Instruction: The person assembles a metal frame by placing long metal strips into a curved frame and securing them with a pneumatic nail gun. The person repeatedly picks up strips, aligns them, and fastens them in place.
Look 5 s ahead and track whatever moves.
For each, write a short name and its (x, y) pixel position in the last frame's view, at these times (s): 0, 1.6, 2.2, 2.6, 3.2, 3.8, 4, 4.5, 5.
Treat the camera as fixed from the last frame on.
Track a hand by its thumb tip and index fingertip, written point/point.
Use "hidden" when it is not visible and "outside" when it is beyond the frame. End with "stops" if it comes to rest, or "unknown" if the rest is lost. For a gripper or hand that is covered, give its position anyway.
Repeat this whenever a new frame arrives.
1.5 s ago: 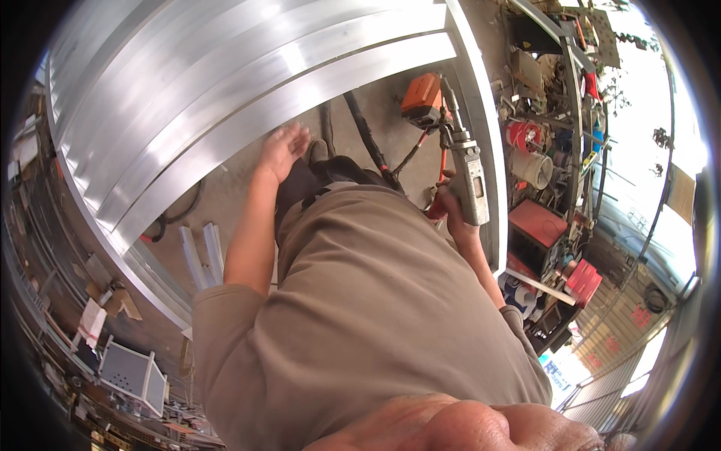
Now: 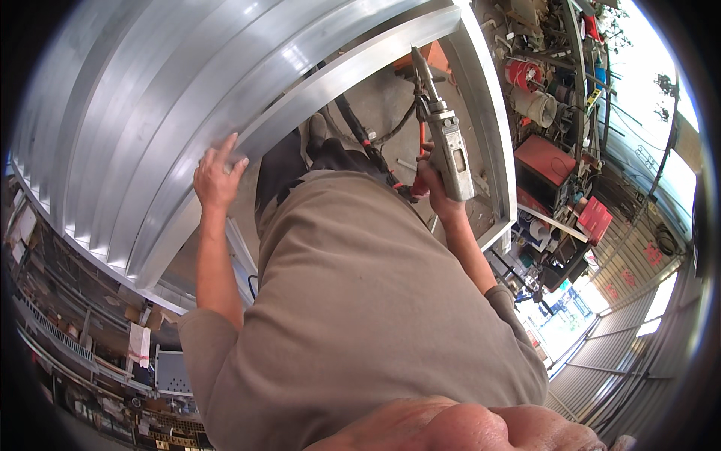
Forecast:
gray welding gun with red handle: (447, 147) (450, 140) (450, 138) (493, 77) outside outside outside outside outside
long aluminum slat: (276, 121) (274, 129) (268, 133) (267, 132) (265, 134) (263, 135) stops
right hand: (422, 163)/(427, 144) (424, 160)/(433, 139) (423, 159)/(426, 140) (472, 106)/(476, 92) (478, 7)/(488, 9) (478, 4)/(483, 1) (478, 3)/outside (475, 4)/(481, 3) (471, 3)/(478, 3)

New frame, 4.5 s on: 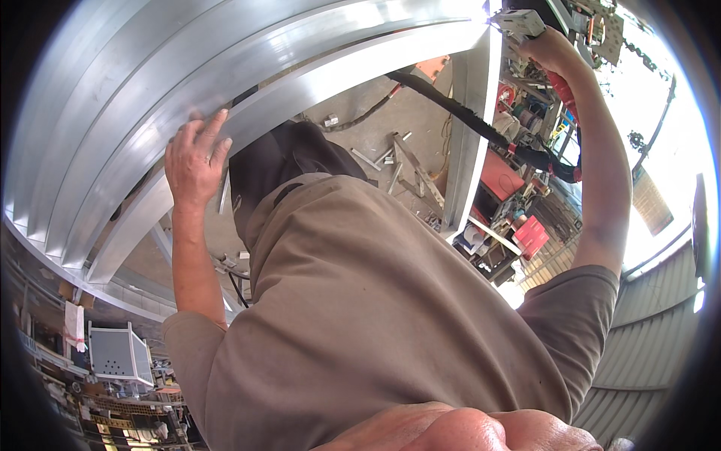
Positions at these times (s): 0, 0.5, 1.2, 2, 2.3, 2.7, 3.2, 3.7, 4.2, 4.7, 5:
gray welding gun with red handle: (518, 25) (514, 22) (519, 25) (501, 127) (434, 155) (422, 152) (439, 158) (449, 170) (463, 173) (474, 182) (488, 190)
long aluminum slat: (259, 114) (259, 115) (261, 116) (246, 81) stops
long aluminum slat: hidden hidden hidden hidden hidden hidden hidden outside outside (188, 445) (204, 363)
left hand: (227, 141)/(224, 110) (227, 141)/(225, 110) (227, 140)/(226, 111) (196, 116)/(177, 99) unknown
right hand: (521, 47)/(524, 47) (519, 46)/(523, 47) (523, 45)/(527, 49) (484, 149)/(488, 135) (419, 180)/(443, 147) (404, 180)/(424, 152) (421, 177)/(429, 164) (433, 186)/(450, 171) (445, 183)/(446, 179) (454, 193)/(458, 181) (463, 193)/(465, 180)

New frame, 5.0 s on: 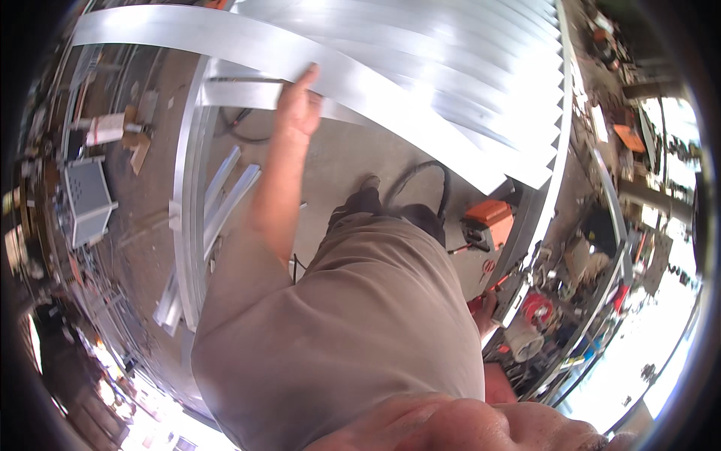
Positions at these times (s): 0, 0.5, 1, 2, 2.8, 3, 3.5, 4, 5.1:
gray welding gun with red handle: (513, 298) (525, 292) (525, 293) (513, 272) (508, 263) (507, 263) (509, 260) (510, 259) (573, 234)
long aluminum slat: (321, 70) (387, 147) (388, 147) (416, 163) (423, 155) (421, 155) stops
left hand: (314, 66)/(309, 55) (388, 145)/(388, 136) (386, 149)/(382, 142) (368, 167)/(373, 131) (373, 163)/(397, 131) stops
right hand: (489, 291)/(496, 282) (499, 277)/(504, 268) (501, 289)/(506, 281) (495, 271)/(521, 263) (485, 264)/(513, 255) (482, 266)/(509, 254) (486, 263)/(510, 251) (489, 263)/(517, 249) (558, 242)/(562, 238)

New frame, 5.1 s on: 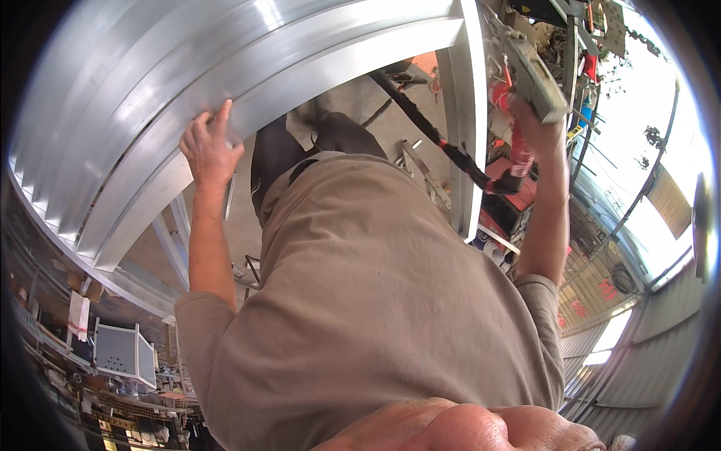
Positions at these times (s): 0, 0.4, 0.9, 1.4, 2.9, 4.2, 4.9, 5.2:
gray welding gun with red handle: (532, 79) (517, 25) (496, 9) (488, 7) (493, 6) (488, 116) hidden hidden
long aluminum slat: (261, 106) (262, 106) (259, 109) (258, 109) (255, 111) (162, 302) stops
left hand: (235, 141)/(231, 100) (235, 142)/(232, 101) (235, 144)/(232, 102) (234, 144)/(232, 103) (237, 143)/(234, 101) (288, 205)/(258, 203) (294, 221)/(274, 214) (274, 254)/(259, 247)
right hand: (514, 96)/(517, 86) (512, 45)/(520, 49) (495, 30)/(507, 34) (498, 31)/(505, 34) (498, 30)/(506, 30) (479, 100)/(480, 105) (482, 115)/(480, 118) (468, 113)/(470, 110)

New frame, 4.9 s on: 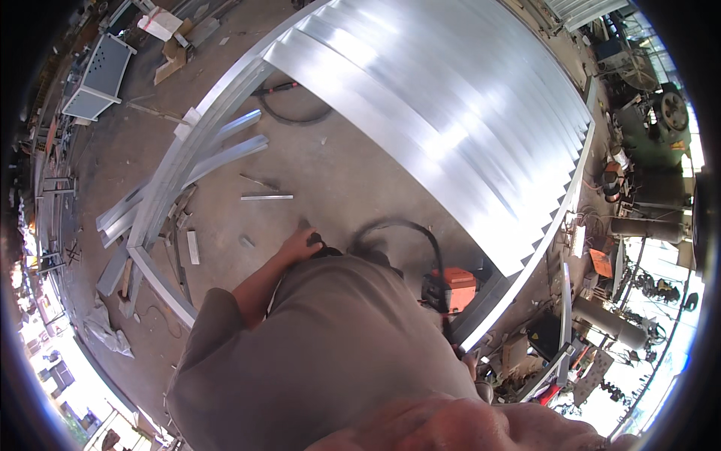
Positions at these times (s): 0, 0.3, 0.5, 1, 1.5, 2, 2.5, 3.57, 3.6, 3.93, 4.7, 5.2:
bundle of aluminum slats: (191, 175) (191, 175) (191, 175) (129, 194) (131, 203) (122, 207) (114, 213) (106, 134) (106, 135) (116, 129) (131, 133) (95, 69)
left hand: (320, 246)/(315, 227) (279, 235)/(275, 220) (250, 223)/(245, 212) (103, 235)/(101, 245) (103, 222)/(104, 231) (102, 214)/(107, 215) (114, 231)/(112, 226) (87, 157)/(82, 148) (88, 155)/(83, 147) (108, 154)/(92, 135) (116, 153)/(127, 122) (98, 115)/(95, 84)
right hand: (465, 349)/(460, 350) (464, 333)/(465, 335) (431, 274)/(432, 271) (198, 182)/(197, 169) (131, 210)/(124, 199) (128, 197)/(120, 191) (122, 202)/(119, 204) (110, 142)/(110, 116) (110, 142)/(110, 117) (120, 140)/(123, 113) (129, 153)/(140, 116) unknown

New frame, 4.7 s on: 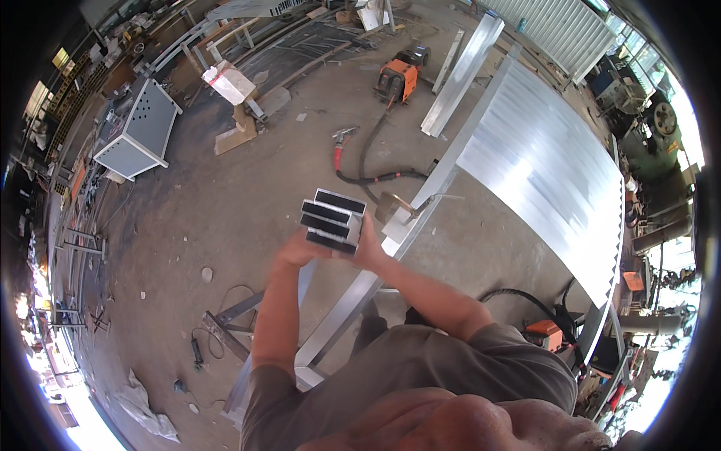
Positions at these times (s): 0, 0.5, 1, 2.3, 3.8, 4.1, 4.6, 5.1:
bundle of aluminum slats: (335, 224) (318, 105) (504, 92) (571, 224) (564, 229) stops
long aluminum slat: hidden hidden hidden hidden (582, 259) (591, 263) (599, 275) (593, 279)
left hand: (335, 254)/(334, 210) (310, 189)/(280, 130) (433, 107)/(433, 18) (561, 206)/(563, 199) (565, 235)/(580, 212) (575, 238)/(585, 226) (587, 253)/(597, 255) (590, 266)/(598, 263)
right hand: (330, 252)/(350, 205) (316, 65)/outside unknown

